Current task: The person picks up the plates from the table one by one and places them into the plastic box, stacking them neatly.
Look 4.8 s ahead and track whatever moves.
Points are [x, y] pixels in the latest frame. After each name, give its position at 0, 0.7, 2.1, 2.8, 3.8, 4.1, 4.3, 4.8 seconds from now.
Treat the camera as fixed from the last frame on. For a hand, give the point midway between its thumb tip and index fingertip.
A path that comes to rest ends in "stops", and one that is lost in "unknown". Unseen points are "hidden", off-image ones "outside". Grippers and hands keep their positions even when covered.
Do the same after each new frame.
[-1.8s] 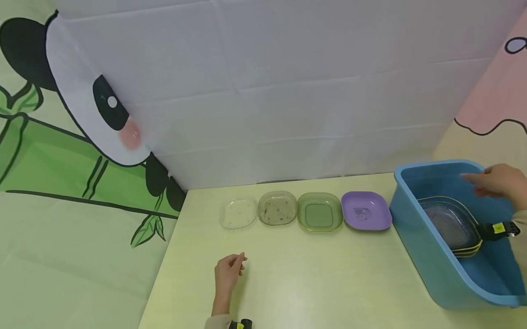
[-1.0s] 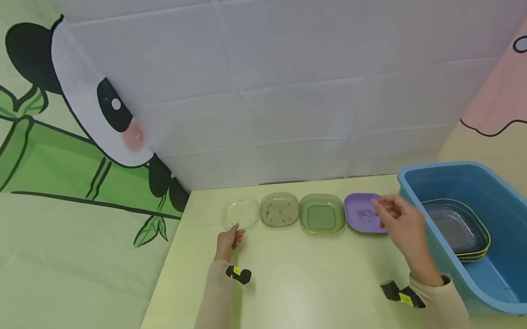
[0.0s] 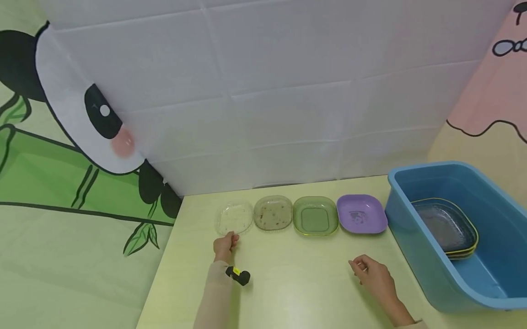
clear colorless plate: [235, 218] [230, 214] [259, 231] [292, 238] [307, 254] [307, 250] [310, 242] [335, 210]
left hand: [229, 234] [217, 232] [229, 245] [260, 248] [275, 259] [275, 256] [273, 256] [256, 271]
right hand: [343, 261] [354, 264] [354, 267] [347, 269] [324, 269] [326, 263] [331, 254] [353, 226]

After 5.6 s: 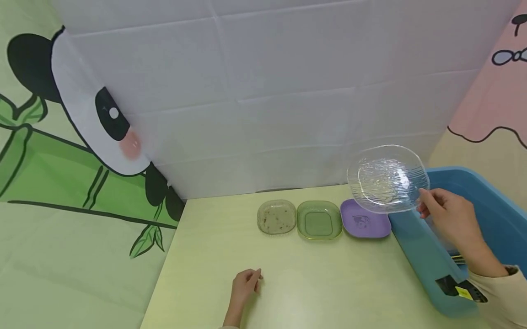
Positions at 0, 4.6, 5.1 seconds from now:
clear colorless plate: [388, 179] [444, 230] [447, 229]
right hand: [411, 199] [464, 237] unknown

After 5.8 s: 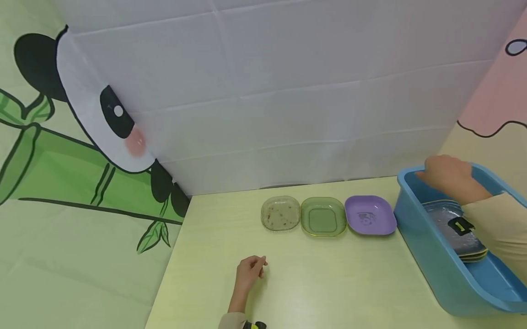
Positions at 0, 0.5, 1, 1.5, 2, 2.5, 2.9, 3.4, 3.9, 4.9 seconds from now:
left hand: [259, 260] [259, 257] [258, 257] [261, 259] [266, 258] [270, 253] [265, 240] [267, 233] [267, 231] [261, 232]
right hand: [415, 179] [369, 179] [334, 192] [324, 215] [331, 233] [337, 244] [341, 249] [342, 255] [355, 258] [362, 268]

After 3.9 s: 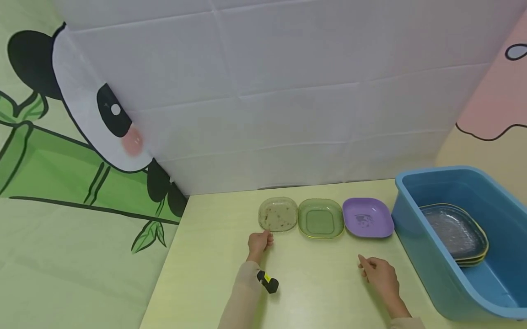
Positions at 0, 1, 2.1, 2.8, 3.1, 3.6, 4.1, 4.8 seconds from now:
speckled gray translucent plate: [278, 215] [274, 219] [294, 234] [314, 252] [318, 253] [321, 253] [328, 239] [332, 211]
left hand: [263, 232] [258, 233] [263, 247] [279, 257] [282, 258] [286, 257] [274, 258] [268, 258]
right hand: [351, 261] [358, 271] [347, 262] [337, 259] [336, 261] [338, 262] [342, 252] [346, 229]

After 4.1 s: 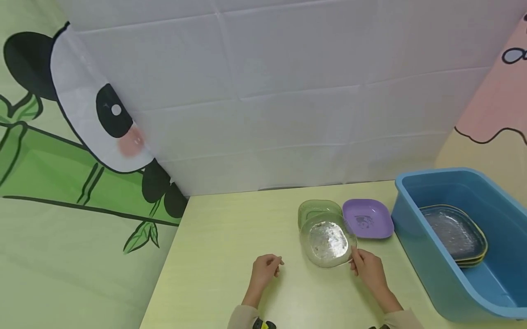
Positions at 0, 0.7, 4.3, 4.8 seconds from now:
speckled gray translucent plate: [329, 240] [333, 213] hidden hidden
right hand: [343, 253] [347, 230] unknown

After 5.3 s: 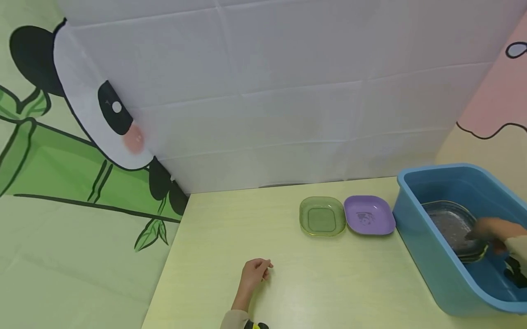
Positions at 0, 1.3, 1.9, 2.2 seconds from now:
right hand: [465, 238] [454, 212] [408, 166] [382, 144]

